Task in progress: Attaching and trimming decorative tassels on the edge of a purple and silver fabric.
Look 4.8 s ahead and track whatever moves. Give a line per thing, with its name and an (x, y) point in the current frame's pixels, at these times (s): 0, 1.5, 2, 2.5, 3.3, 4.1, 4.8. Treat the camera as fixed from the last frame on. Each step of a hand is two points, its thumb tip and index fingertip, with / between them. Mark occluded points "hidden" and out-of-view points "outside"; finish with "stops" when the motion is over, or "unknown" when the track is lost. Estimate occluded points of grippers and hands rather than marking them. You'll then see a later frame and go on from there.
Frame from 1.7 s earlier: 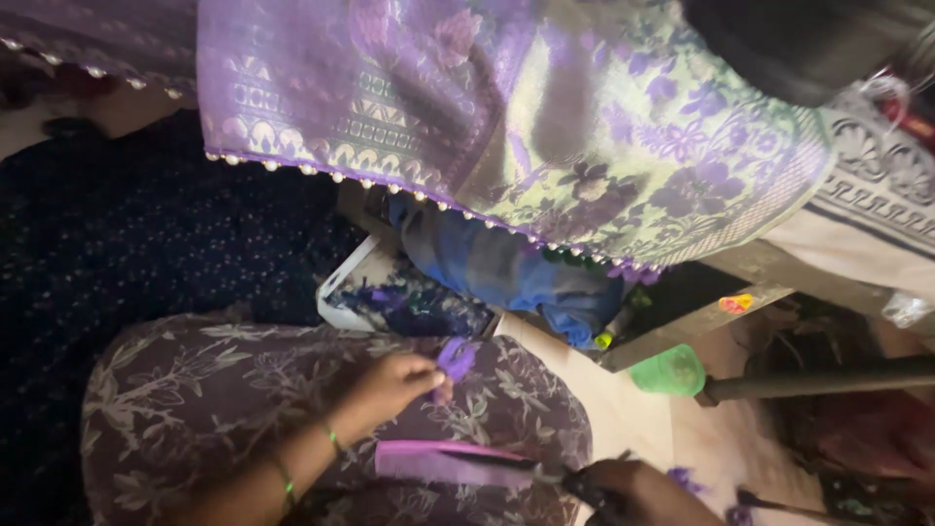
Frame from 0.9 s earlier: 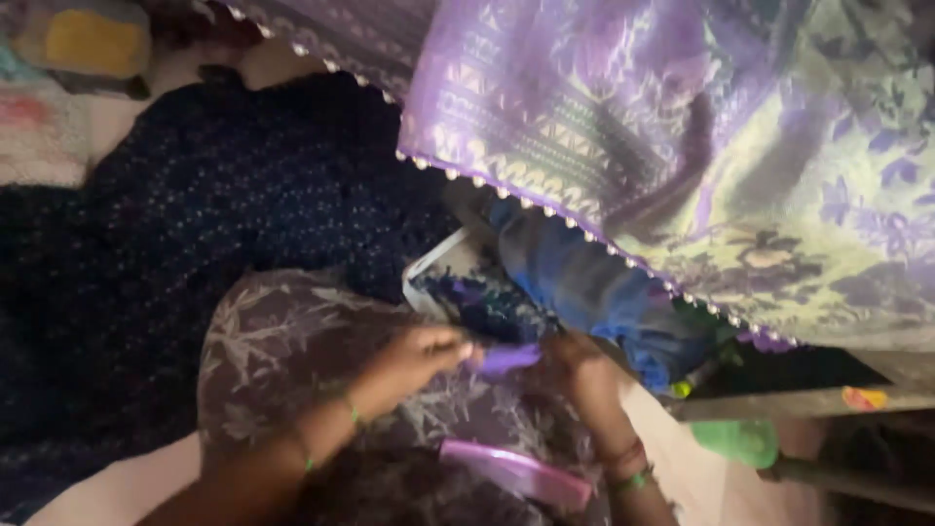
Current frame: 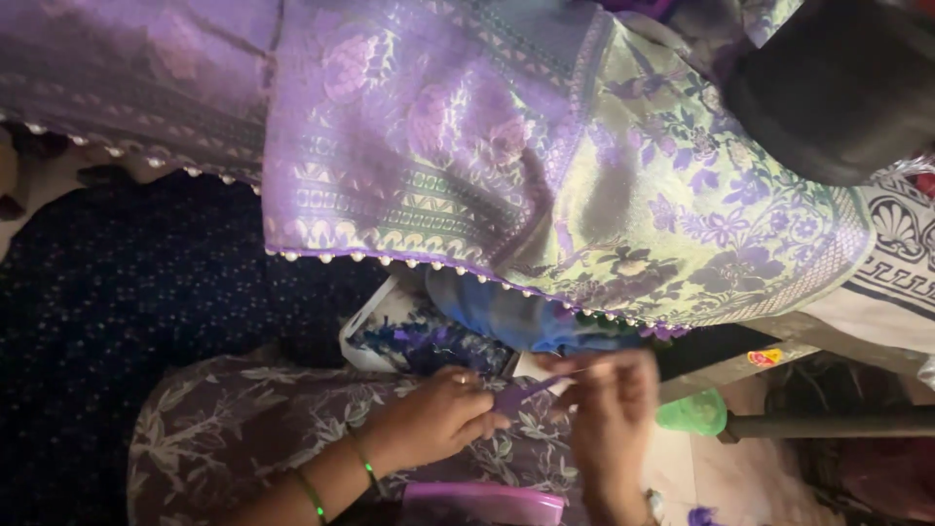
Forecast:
purple thread bundle: (523, 393) (644, 444) (597, 386) (609, 417) (569, 430) (550, 368) (557, 360)
purple and silver fabric: (548, 175) (556, 162) (554, 149) (554, 149) (551, 163) (538, 174) (543, 171)
left hand: (500, 426)/(479, 418) (572, 322)/(573, 326) (580, 372)/(583, 345) (532, 434)/(507, 426) (553, 322)/(553, 315) (556, 356)/(554, 343) (561, 356)/(564, 344)
right hand: (603, 363)/(598, 362) (681, 418)/(677, 412) (598, 408)/(600, 399) (750, 410)/(744, 408) (577, 400)/(577, 402) (567, 360)/(563, 356) (569, 357)/(567, 348)

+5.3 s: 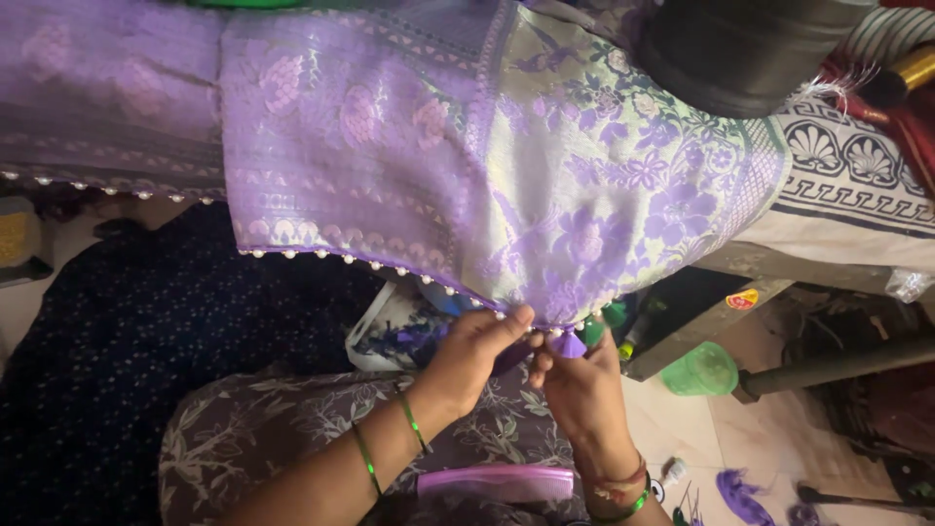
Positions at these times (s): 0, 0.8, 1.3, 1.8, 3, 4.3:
pink comb: (495, 484) (495, 484) (495, 484) (495, 484) (495, 484) (609, 396)
purple thread bundle: (517, 352) (539, 335) (527, 343) (610, 304) (523, 329) (533, 339)
purple and silver fabric: (489, 168) (496, 164) (492, 163) (486, 153) (504, 158) (508, 185)
left hand: (522, 312)/(535, 345) (540, 323)/(555, 337) (526, 311)/(554, 326) (535, 326)/(543, 332) (512, 328)/(508, 306) (546, 300)/(551, 309)
right hand: (544, 338)/(542, 329) (571, 321)/(572, 311) (662, 263)/(662, 255) (823, 265)/(847, 254) (540, 315)/(525, 321) (654, 411)/(649, 384)

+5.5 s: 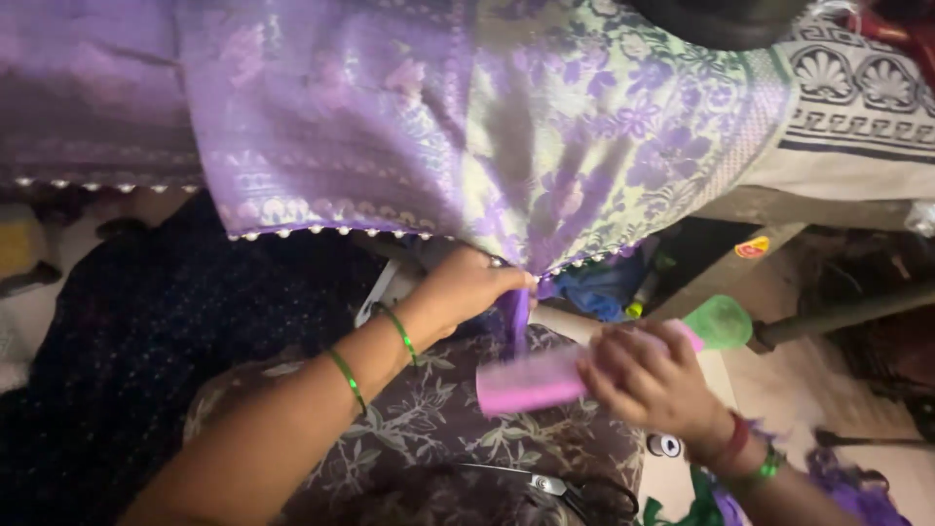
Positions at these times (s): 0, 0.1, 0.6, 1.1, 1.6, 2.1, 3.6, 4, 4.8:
pink comb: (570, 374) (543, 422) (479, 475) stops
purple thread bundle: (516, 319) (510, 335) (508, 350) (512, 353) (512, 349) (512, 311) (538, 319) (534, 315) (528, 315)
purple and silver fabric: (470, 124) (477, 123) (463, 134) (451, 123) (453, 139) (450, 130) (456, 134) (463, 123) (460, 131)
left hand: (527, 280)/(530, 287) (526, 283)/(531, 293) (511, 328)/(517, 331) (527, 300)/(534, 315) (521, 298)/(529, 308) (513, 317)/(514, 315) (527, 303)/(534, 304) (533, 300)/(539, 305) (520, 294)/(533, 296)
right hand: (596, 378)/(573, 356) (570, 433)/(550, 411) (544, 296)/(520, 306) (535, 331)/(509, 344) (517, 402)/(498, 411) (538, 288)/(515, 300) (882, 44)/(884, 42) (728, 241)/(739, 239) (556, 359)/(557, 351)

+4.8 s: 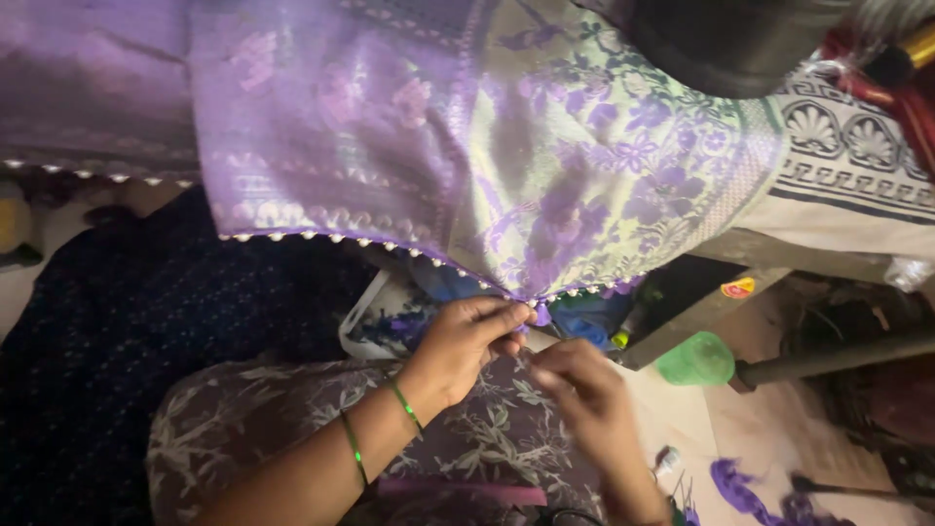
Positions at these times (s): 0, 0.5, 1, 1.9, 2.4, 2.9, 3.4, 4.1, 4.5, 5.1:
purple thread bundle: (522, 333) (505, 327) (503, 330) (499, 336) (487, 333) (473, 330) (484, 347) (474, 327) (485, 354) hidden
purple and silver fabric: (465, 146) (469, 140) (468, 143) (468, 154) (488, 118) (478, 139) (482, 145) (491, 155) (489, 147) (489, 140)
left hand: (515, 312)/(528, 314) (503, 304)/(518, 305) (504, 315)/(518, 313) (510, 326)/(504, 328) (499, 316)/(501, 312) (484, 320)/(481, 308) (499, 331)/(501, 322) (498, 330)/(494, 322) (499, 333)/(503, 321) (491, 320)/(488, 311)
right hand: (548, 380)/(550, 372) (743, 390)/(737, 386) (493, 374)/(480, 325) (542, 330)/(530, 312) (482, 316)/(450, 298) (488, 284)/(475, 273) (542, 349)/(532, 335) (493, 304)/(482, 286) (545, 360)/(521, 339) (497, 301)/(481, 287)

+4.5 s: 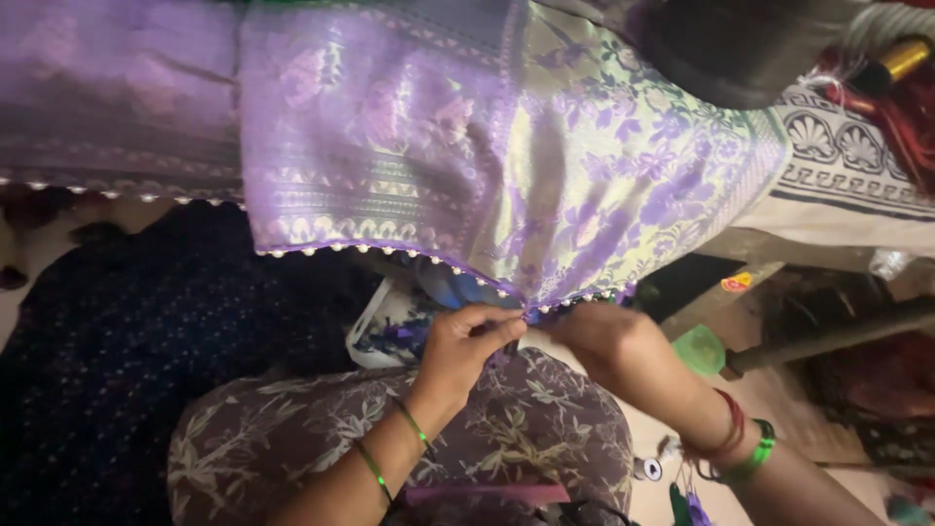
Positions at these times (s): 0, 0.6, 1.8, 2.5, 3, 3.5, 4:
purple thread bundle: (505, 351) hidden (511, 329) (506, 327) (519, 330) stops
purple and silver fabric: (504, 153) (509, 146) (476, 158) (476, 156) (464, 161) (485, 155) (472, 155)
left hand: (518, 329)/(520, 319) (514, 317)/(511, 308) (508, 294)/(510, 299) (512, 312)/(504, 311) (523, 326)/(522, 319) (519, 323)/(517, 321) (516, 321)/(514, 316)
right hand: (569, 351)/(547, 333) (523, 297)/(508, 284) (533, 313)/(531, 313) (525, 314)/(526, 307) (560, 335)/(550, 321) (545, 324)/(537, 299) (538, 323)/(538, 304)

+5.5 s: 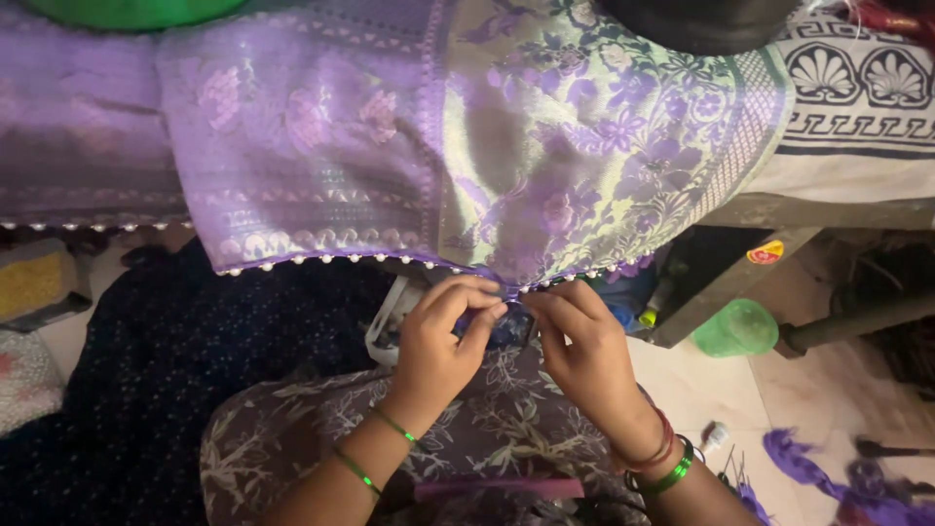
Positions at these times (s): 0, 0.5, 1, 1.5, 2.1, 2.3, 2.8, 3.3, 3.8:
purple thread bundle: (508, 321) (506, 326) (508, 327) (493, 325) (491, 315) (489, 311) (506, 322) (499, 327) (496, 340)
thin silver thread: (513, 300) (511, 300) hidden hidden hidden hidden (534, 302) (524, 305) (502, 310)
left hand: (499, 306)/(490, 302) (494, 301)/(488, 303) (510, 319)/(508, 309) (490, 308)/(486, 304) (490, 307)/(482, 301) (501, 309)/(492, 302) (509, 319)/(502, 309) (503, 313)/(495, 304) (482, 306)/(476, 305)
right hand: (541, 315)/(527, 297) (549, 320)/(528, 300) (536, 318)/(524, 304) (505, 304)/(503, 279) (508, 311)/(495, 287) (517, 305)/(511, 289) (558, 299)/(565, 284) (544, 313)/(546, 309) (529, 320)/(536, 320)

